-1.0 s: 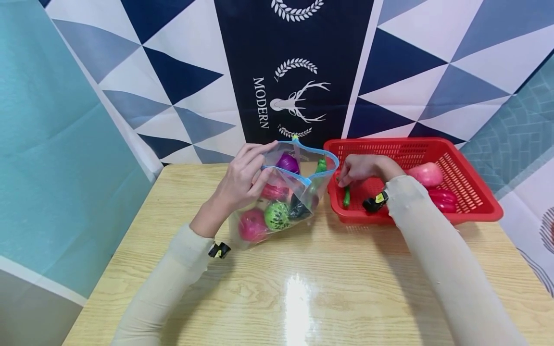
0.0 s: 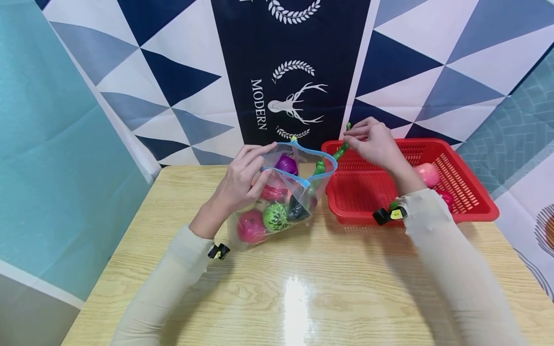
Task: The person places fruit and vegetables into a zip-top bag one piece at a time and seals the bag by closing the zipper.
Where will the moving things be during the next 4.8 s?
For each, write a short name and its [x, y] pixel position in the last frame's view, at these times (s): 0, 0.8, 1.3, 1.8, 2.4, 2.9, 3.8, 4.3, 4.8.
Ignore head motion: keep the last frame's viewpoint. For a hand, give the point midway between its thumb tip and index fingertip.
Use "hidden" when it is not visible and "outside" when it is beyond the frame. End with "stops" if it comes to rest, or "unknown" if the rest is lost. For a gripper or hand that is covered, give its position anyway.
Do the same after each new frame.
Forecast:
green chili pepper: [341, 151] [319, 153] [302, 169] [312, 178] stops
right hand: [353, 138] [336, 140] [317, 161] [323, 163] [354, 162] [380, 177] [415, 178] unknown

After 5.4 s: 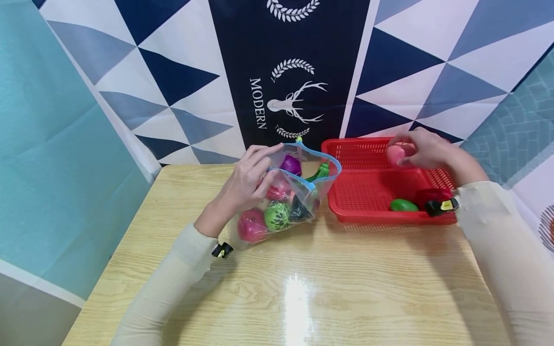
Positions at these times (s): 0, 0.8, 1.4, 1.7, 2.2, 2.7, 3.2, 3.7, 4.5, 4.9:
clear zip-top bag with blue zipper: [284, 196] [283, 197] [282, 196] [282, 197] [284, 197] [284, 197] [280, 195] [270, 180] [276, 182] [269, 178]
green chili pepper: [313, 177] [313, 177] hidden hidden hidden hidden hidden [285, 179] [261, 175] hidden
pink apple: [401, 155] [349, 139] [307, 164] [296, 179] [299, 181] [300, 181] [293, 181] [254, 187] [258, 197] [244, 190]
left hand: [278, 176] [278, 176] [278, 174] [278, 175] [279, 177] [281, 178] [273, 171] [235, 142] [232, 146] [239, 138]
right hand: [406, 156] [357, 142] [316, 170] [313, 173] [338, 169] [345, 168] [336, 165] [313, 110] [323, 105] [328, 120]

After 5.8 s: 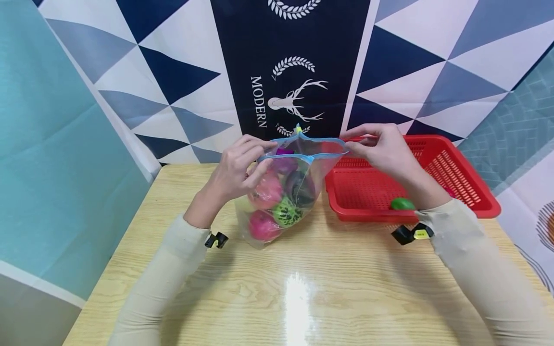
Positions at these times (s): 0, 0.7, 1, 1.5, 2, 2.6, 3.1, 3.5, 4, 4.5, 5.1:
green lime: [403, 204] [403, 204] [403, 204] [403, 204] [404, 204] [399, 187] [379, 166] [358, 140] [323, 137] [298, 155] [291, 166]
right hand: [353, 141] [379, 173] [392, 190] [403, 205] [409, 206] [401, 186] [383, 168] [363, 138] [333, 134] [313, 151] [341, 141]

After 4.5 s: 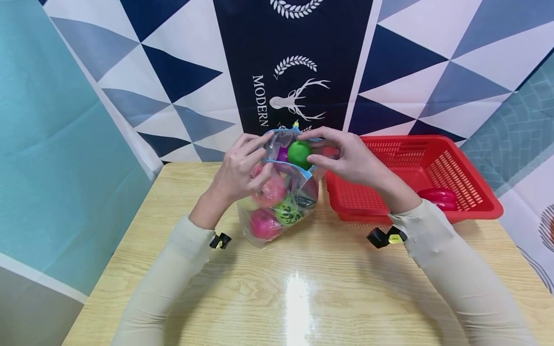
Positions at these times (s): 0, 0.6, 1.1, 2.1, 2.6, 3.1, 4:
green lime: [299, 155] [289, 165] stops
red bell pepper: [438, 199] [438, 199] [438, 199] [433, 199] [432, 199] [433, 195] [413, 161]
right hand: [314, 150] [343, 141] [378, 155] [425, 193] [433, 201] [433, 194] [413, 162]

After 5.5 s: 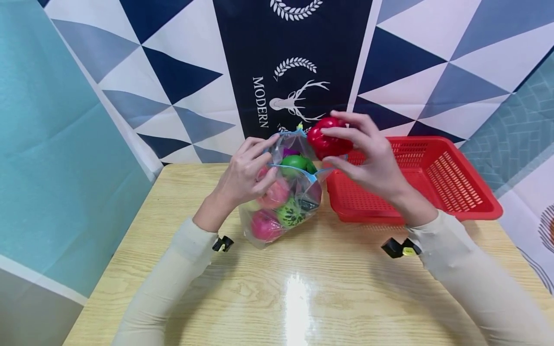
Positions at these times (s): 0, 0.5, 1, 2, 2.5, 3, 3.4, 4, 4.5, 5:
clear zip-top bag with blue zipper: [286, 189] [285, 189] [286, 190] [287, 187] [284, 185] [282, 182] [282, 181] [282, 178] [284, 168] [283, 167]
pink apple: [274, 192] [274, 192] [274, 192] [275, 201] [274, 199] [277, 201] [295, 204] [296, 196] [300, 186] [301, 186]
green lime: [293, 166] [293, 166] [293, 166] [281, 170] [277, 172] [274, 170] [278, 184] [277, 181] [281, 178] [281, 183]
red bell pepper: [330, 137] [305, 170] [307, 170] [297, 140] [289, 144] [285, 143] [279, 155] [277, 151] [280, 146] [283, 152]
left hand: [279, 169] [277, 169] [278, 169] [289, 156] [269, 124] [255, 128] [235, 131] [227, 129] [228, 133] [233, 137]
right hand: [336, 146] [317, 165] [322, 185] [332, 141] [319, 157] [338, 135] [344, 120] [351, 118] [355, 114] [317, 112]

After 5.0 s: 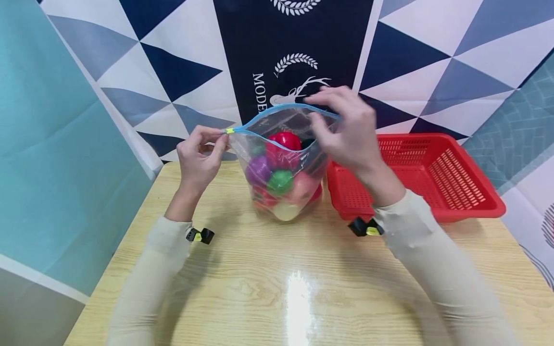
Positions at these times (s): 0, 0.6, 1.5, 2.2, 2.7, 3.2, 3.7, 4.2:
clear zip-top bag with blue zipper: [284, 164] [287, 165] [285, 165] [284, 165] [283, 165] [281, 169] [284, 172] [283, 198]
pink apple: [302, 187] [302, 187] [302, 187] [302, 187] [302, 187] [298, 185] [297, 185] [291, 181]
green lime: [280, 182] [280, 182] [280, 182] [280, 182] [280, 182] [278, 184] [278, 168] [286, 162]
red bell pepper: [284, 151] [284, 151] [284, 151] [284, 151] [284, 151] [278, 153] [274, 137] hidden
left hand: [232, 134] [237, 130] [233, 130] [228, 132] [226, 141] [275, 176] [271, 168] [273, 174]
right hand: [318, 107] [244, 128] [278, 127] [355, 115] [319, 147] [315, 159] [315, 151] [302, 172]

